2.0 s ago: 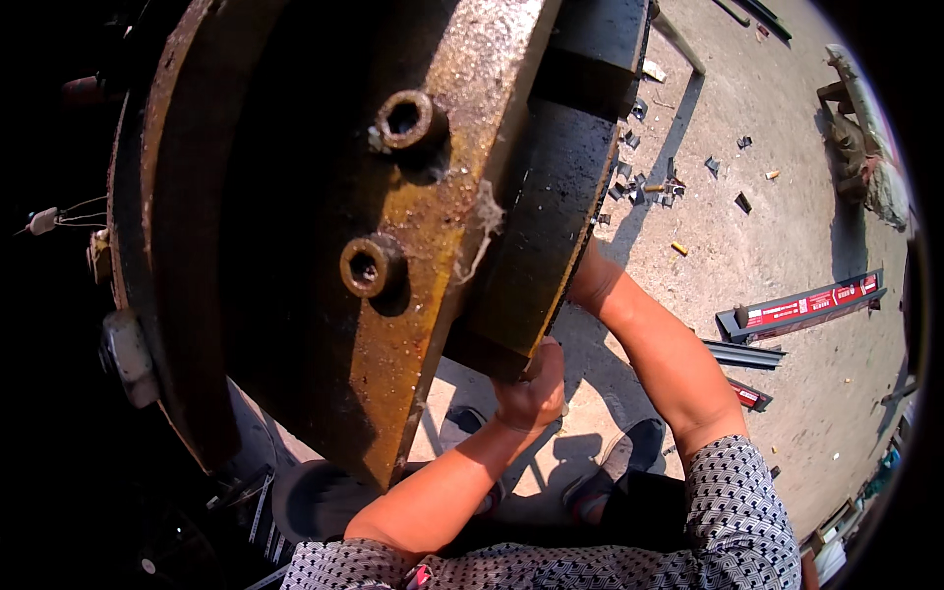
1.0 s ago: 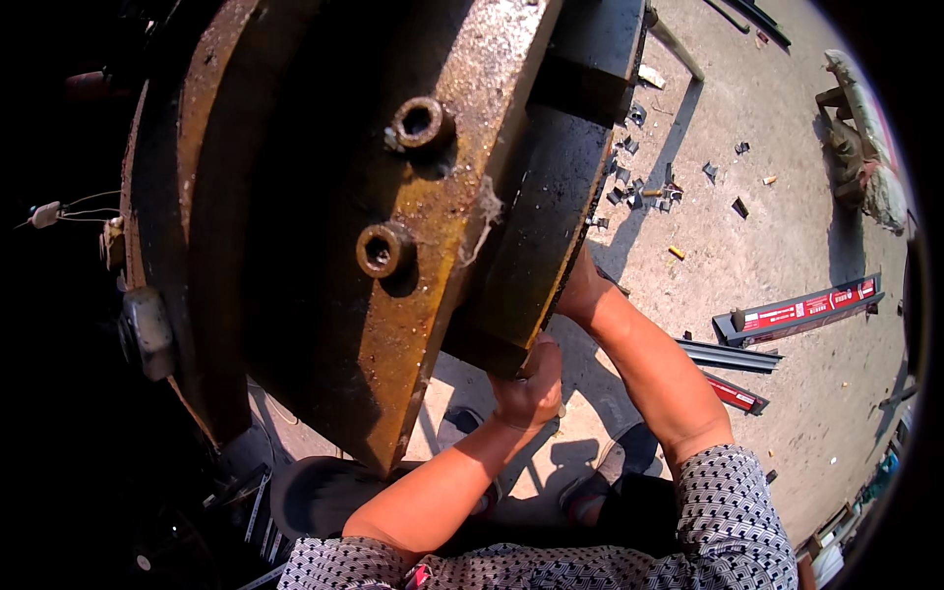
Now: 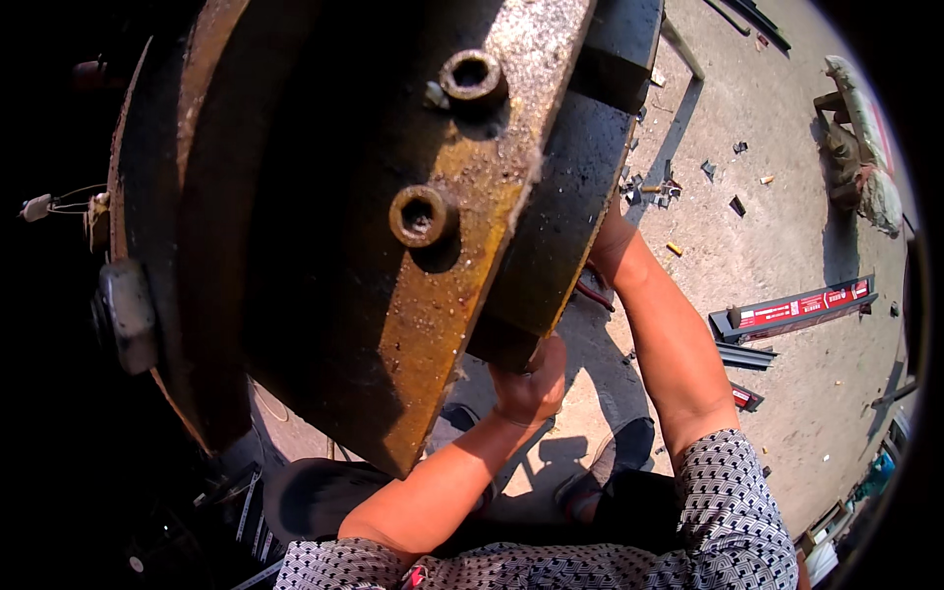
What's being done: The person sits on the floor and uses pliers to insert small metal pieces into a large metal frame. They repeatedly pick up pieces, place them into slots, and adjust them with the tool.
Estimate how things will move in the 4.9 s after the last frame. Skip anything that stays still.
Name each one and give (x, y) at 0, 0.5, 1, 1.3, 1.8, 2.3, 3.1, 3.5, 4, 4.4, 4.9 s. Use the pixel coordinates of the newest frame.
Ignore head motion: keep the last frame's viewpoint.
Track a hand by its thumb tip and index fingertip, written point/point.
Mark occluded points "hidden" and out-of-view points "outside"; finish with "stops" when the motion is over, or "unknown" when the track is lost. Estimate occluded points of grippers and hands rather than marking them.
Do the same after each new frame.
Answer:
wooden-handled screwdriver: hidden hidden hidden (514, 198) (582, 258) (619, 300) (611, 320) stops
left hand: (520, 346)/(529, 337) (520, 337)/(521, 341) (505, 324)/(503, 342) (503, 313)/(506, 331) (501, 292)/(500, 313) (528, 298)/(511, 310) (532, 281)/(525, 290) (543, 295)/(534, 303) (539, 294)/(531, 302) (536, 299)/(532, 313) (538, 305)/(535, 321)
right hand: (514, 203)/(517, 183) (487, 243)/(489, 227) (474, 233)/(476, 222) (544, 225)/(553, 217) (598, 289)/(602, 281) (614, 331)/(617, 324) (685, 534)/(684, 528) (621, 562)/(621, 555) outside outside (771, 485)/(783, 480)

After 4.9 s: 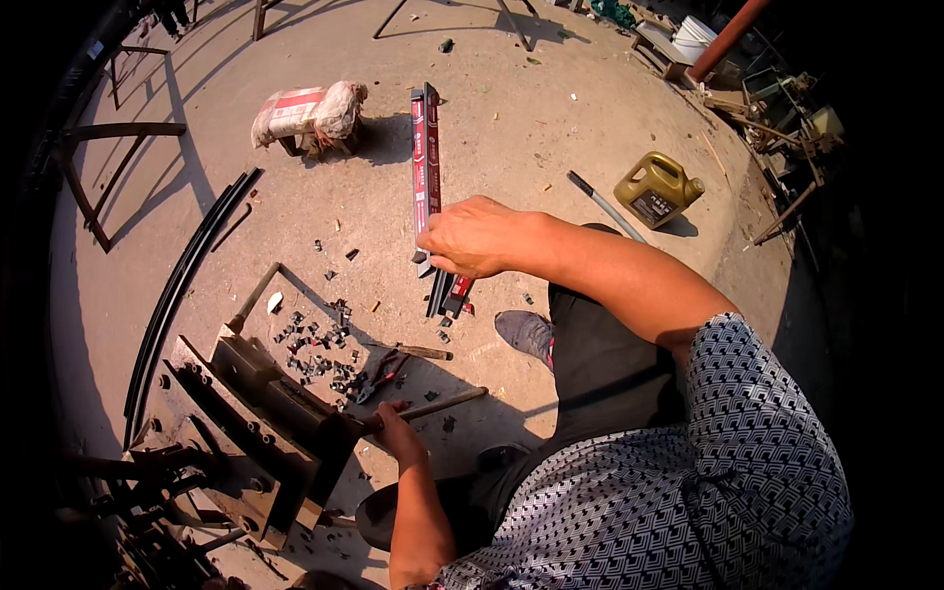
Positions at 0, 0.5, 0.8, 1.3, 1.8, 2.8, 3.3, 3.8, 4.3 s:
left hand: (382, 406)/(395, 408) (384, 410)/(397, 412) (387, 409)/(403, 412) (391, 414)/(403, 417) (396, 403)/(410, 411) (457, 407)/(452, 411) (456, 431)/(449, 427) (467, 414)/(459, 406) (463, 434)/(456, 426)
right hand: (439, 264)/(446, 247) (412, 369)/(412, 354) (438, 402)/(434, 391) (427, 407)/(422, 399) (422, 414)/(420, 403) (460, 413)/(443, 395) (463, 417)/(449, 419) (463, 400)/(455, 407) (468, 401)/(455, 408)

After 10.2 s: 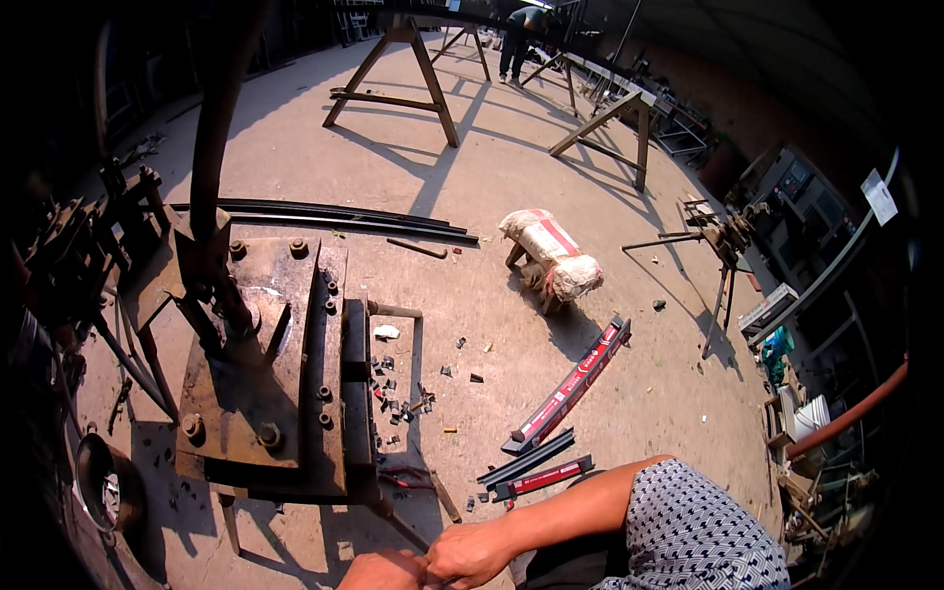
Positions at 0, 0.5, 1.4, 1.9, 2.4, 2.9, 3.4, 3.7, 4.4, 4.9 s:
left hand: (441, 587)/(438, 575) (439, 587)/(437, 575) (447, 585)/(435, 573) (449, 583)/(445, 572) (450, 587)/(452, 573) (447, 587)/(434, 577) (440, 583)/(413, 578) (442, 580)/(420, 572) (436, 581)/(420, 572) (441, 580)/(434, 570)
right hand: outside/(437, 582) (453, 589)/(432, 587) (451, 587)/(441, 581) (451, 589)/(451, 576) outside/(452, 575) outside/(452, 580) outside/(452, 581) outside/(449, 579) outside/(447, 577) (451, 588)/(451, 571)

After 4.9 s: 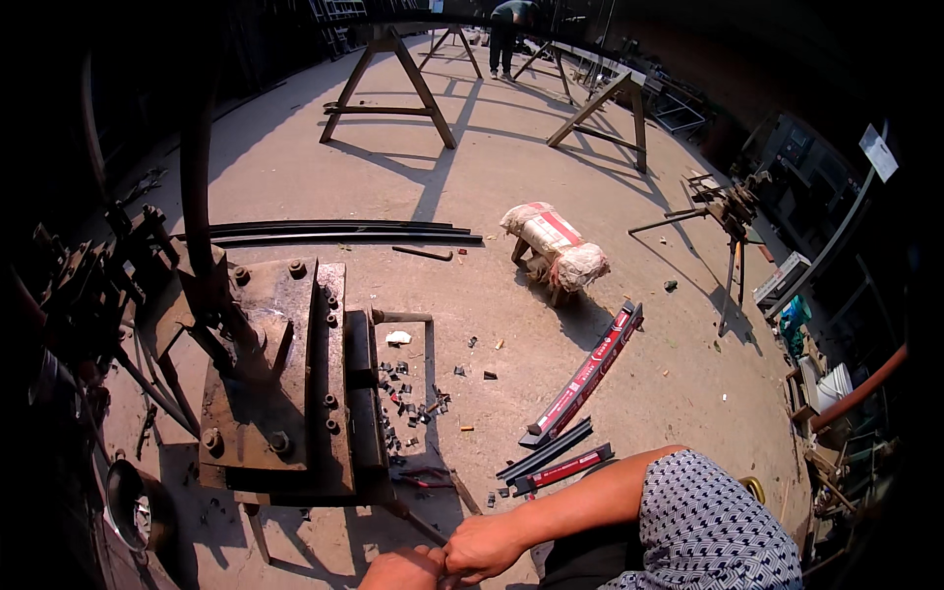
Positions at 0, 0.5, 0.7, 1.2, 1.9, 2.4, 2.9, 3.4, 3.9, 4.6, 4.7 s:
left hand: (454, 575)/(449, 565) (448, 574)/(441, 563) (449, 575)/(440, 564) (450, 574)/(447, 564) (458, 581)/(454, 578) (460, 577)/(453, 576) (457, 576)/(454, 574) (447, 587)/(444, 583) (457, 583)/(439, 581) (443, 588)/(429, 580) (439, 589)/(427, 582)
right hand: (466, 582)/(466, 567) (468, 582)/(470, 567) (470, 582)/(472, 566) (475, 575)/(472, 560) (492, 567)/(474, 557) (483, 562)/(473, 557) (480, 557)/(480, 548) (473, 573)/(471, 561) (463, 583)/(471, 566) stops

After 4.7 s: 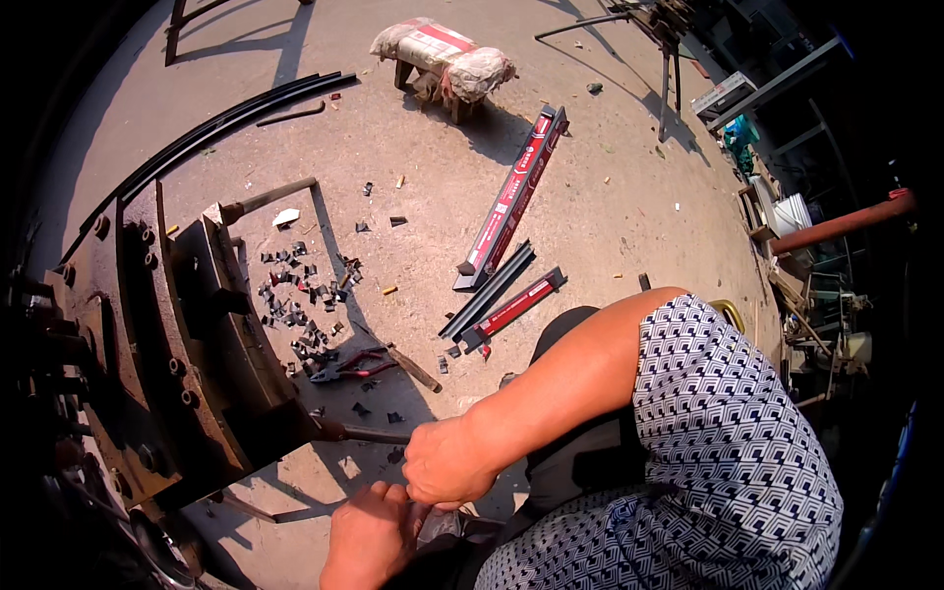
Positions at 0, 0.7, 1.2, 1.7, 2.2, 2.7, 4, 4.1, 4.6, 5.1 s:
left hand: (418, 512)/(403, 505) (513, 551)/(499, 556) (538, 578)/outside (750, 518)/(706, 554) outside (680, 464)/(668, 426) (801, 339)/(796, 330) (801, 338)/(795, 329) (811, 361)/(807, 351) (810, 458)/(808, 451)
right hand: (445, 502)/(449, 478) (416, 478)/(428, 467) (601, 517)/(598, 502) (708, 521)/(678, 508) (733, 553)/(696, 555) (767, 533)/(738, 542) unknown

